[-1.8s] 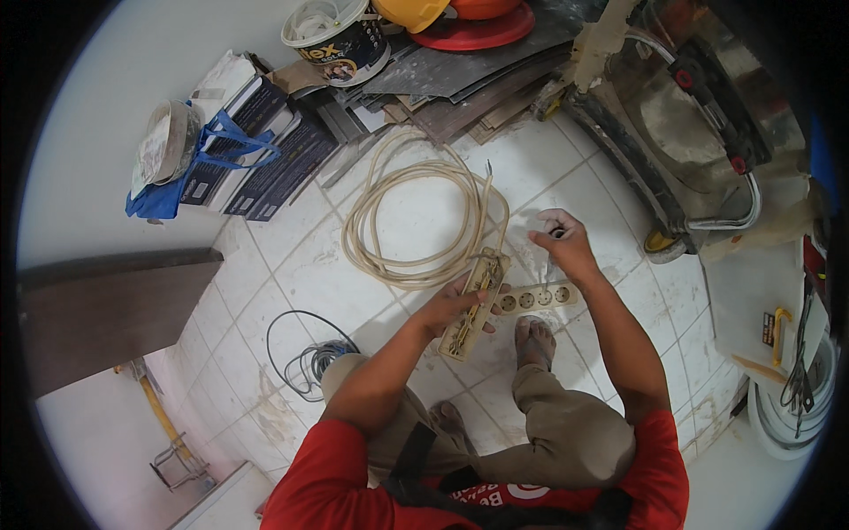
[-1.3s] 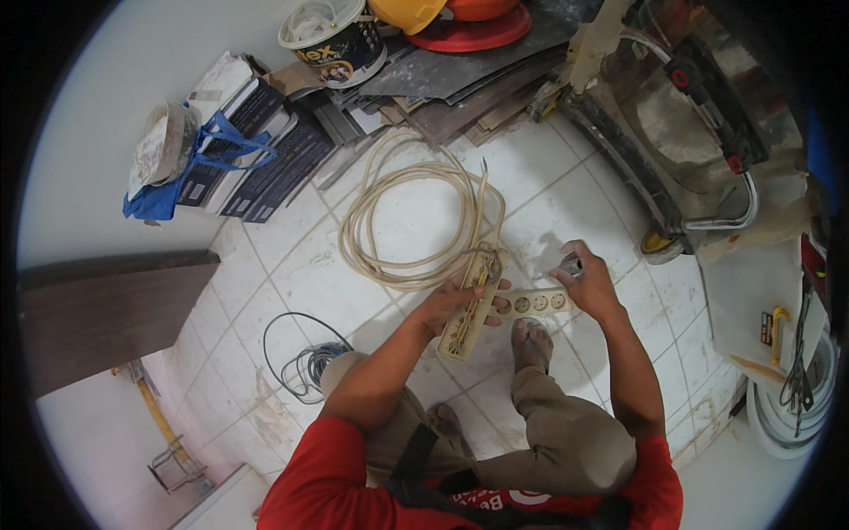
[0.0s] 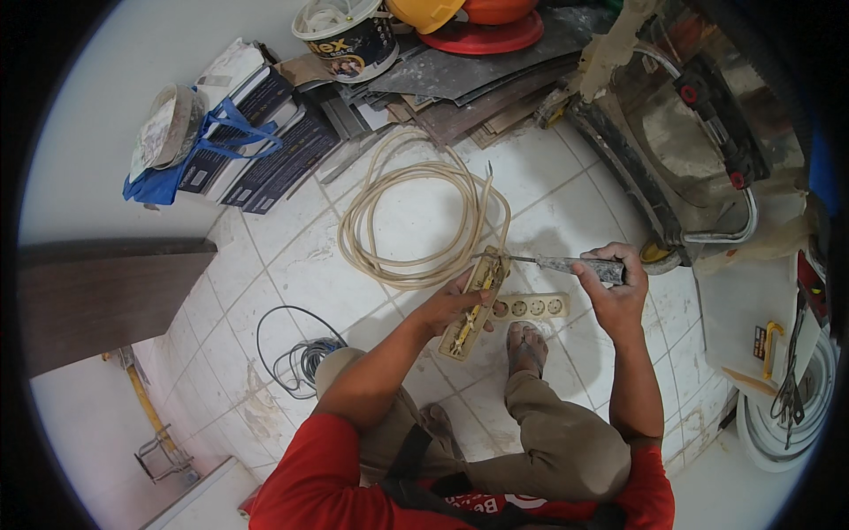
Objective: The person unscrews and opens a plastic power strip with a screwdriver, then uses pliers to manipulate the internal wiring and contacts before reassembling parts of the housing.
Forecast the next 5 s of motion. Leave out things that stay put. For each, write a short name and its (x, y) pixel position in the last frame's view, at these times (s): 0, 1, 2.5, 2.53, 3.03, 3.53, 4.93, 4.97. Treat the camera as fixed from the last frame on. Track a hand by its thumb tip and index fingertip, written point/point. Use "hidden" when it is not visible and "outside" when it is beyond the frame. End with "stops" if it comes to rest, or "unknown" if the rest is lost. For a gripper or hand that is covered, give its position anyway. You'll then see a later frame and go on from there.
screwdriver with clear grey handle: (570, 265) (564, 267) (552, 267) stops
right hand: (578, 266)/(598, 255) (566, 268)/(588, 253) (565, 277)/(575, 246) (566, 276)/(575, 245) (567, 287)/(573, 258) (570, 283)/(575, 266) (560, 271)/(564, 265) (560, 270)/(564, 264)

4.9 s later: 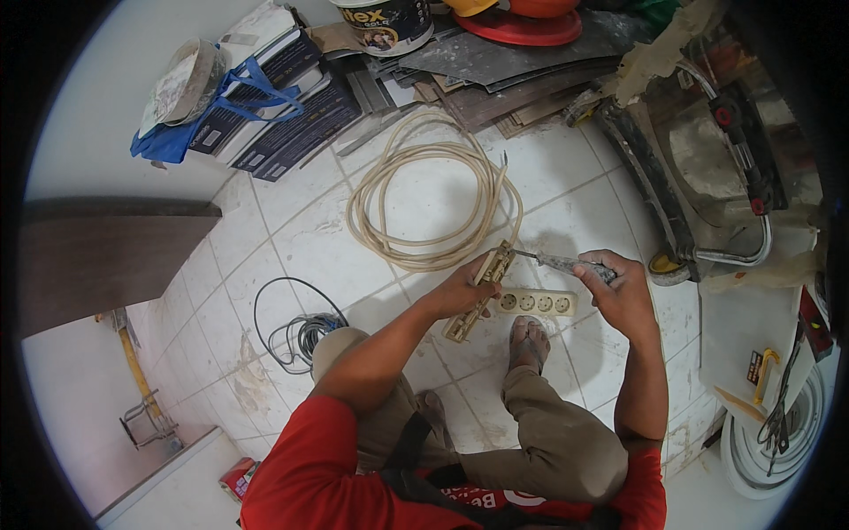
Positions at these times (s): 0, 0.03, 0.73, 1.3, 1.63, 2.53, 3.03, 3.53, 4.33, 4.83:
screwdriver with clear grey handle: (566, 265) (566, 265) (571, 262) (568, 267) (564, 267) (556, 276) stops
right hand: (578, 270)/(582, 264) (578, 269)/(582, 263) (589, 270)/(590, 266) (581, 276)/(585, 266) (585, 284)/(586, 267) (575, 301)/(578, 286) (573, 306)/(572, 286) (571, 299)/(572, 284) (575, 305)/(573, 283) (576, 298)/(572, 276)

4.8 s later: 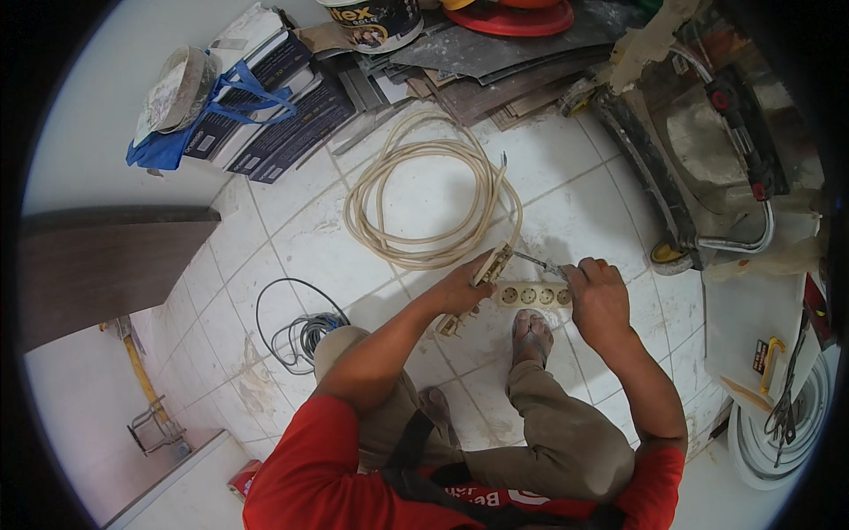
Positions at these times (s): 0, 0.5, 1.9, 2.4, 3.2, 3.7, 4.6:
screwdriver with clear grey handle: (558, 270) (563, 268) (565, 269) (557, 274) (561, 274) (539, 254) (535, 258)
left hand: (494, 287)/(494, 248) (499, 287)/(499, 252) (498, 280)/(502, 256) (497, 288)/(494, 251) (497, 284)/(499, 253) (501, 274)/(512, 253) (511, 287)/(515, 257)
right hand: (577, 290)/(573, 268) (578, 288)/(573, 262) (576, 287)/(574, 263) (572, 291)/(567, 273) (574, 283)/(570, 281) (529, 260)/(534, 254) (521, 269)/(528, 267)

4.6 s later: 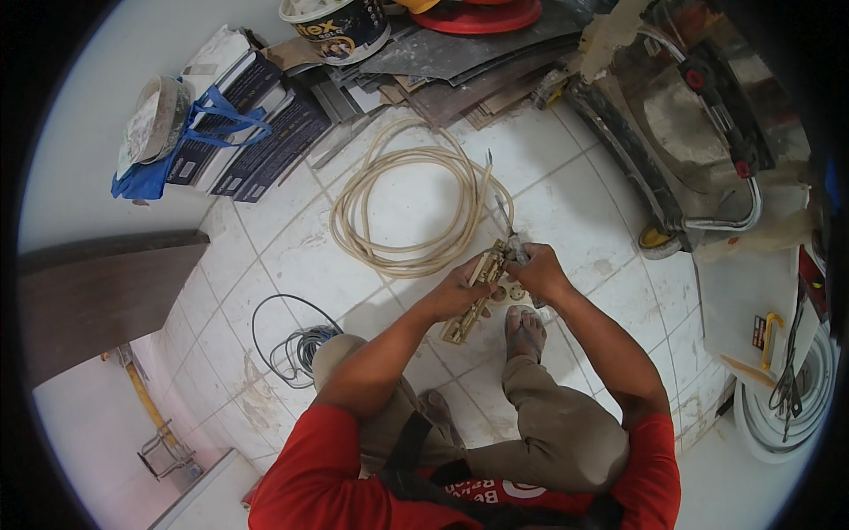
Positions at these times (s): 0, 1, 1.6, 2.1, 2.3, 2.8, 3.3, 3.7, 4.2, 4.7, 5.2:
screwdriver with clear grey handle: (520, 254) (529, 253) (542, 252) (546, 263) (542, 260) (545, 253) (536, 246) (525, 230) (525, 221) (543, 228) (536, 236)
coiled beige power cable: (411, 207) (416, 206) (418, 205) (418, 207) (419, 205) (422, 206) (420, 207) (418, 209) (427, 210) (434, 211) (435, 210)
left hand: (496, 286)/(499, 255) (502, 290)/(506, 259) (491, 280)/(497, 251) (495, 287)/(487, 241) (495, 286)/(491, 240) (507, 291)/(504, 251) (502, 292)/(501, 254) (499, 296)/(493, 249) (493, 289)/(487, 237) (503, 292)/(497, 245) (505, 291)/(504, 251)
right hand: (506, 266)/(514, 264) (521, 270)/(521, 258) (518, 265)/(521, 259) (526, 262)/(522, 267) (522, 251)/(521, 265) (528, 263)/(529, 263) (520, 240)/(517, 246) (507, 238)/(508, 240) (509, 231)/(514, 225) (517, 223)/(520, 227) (527, 250)/(534, 240)

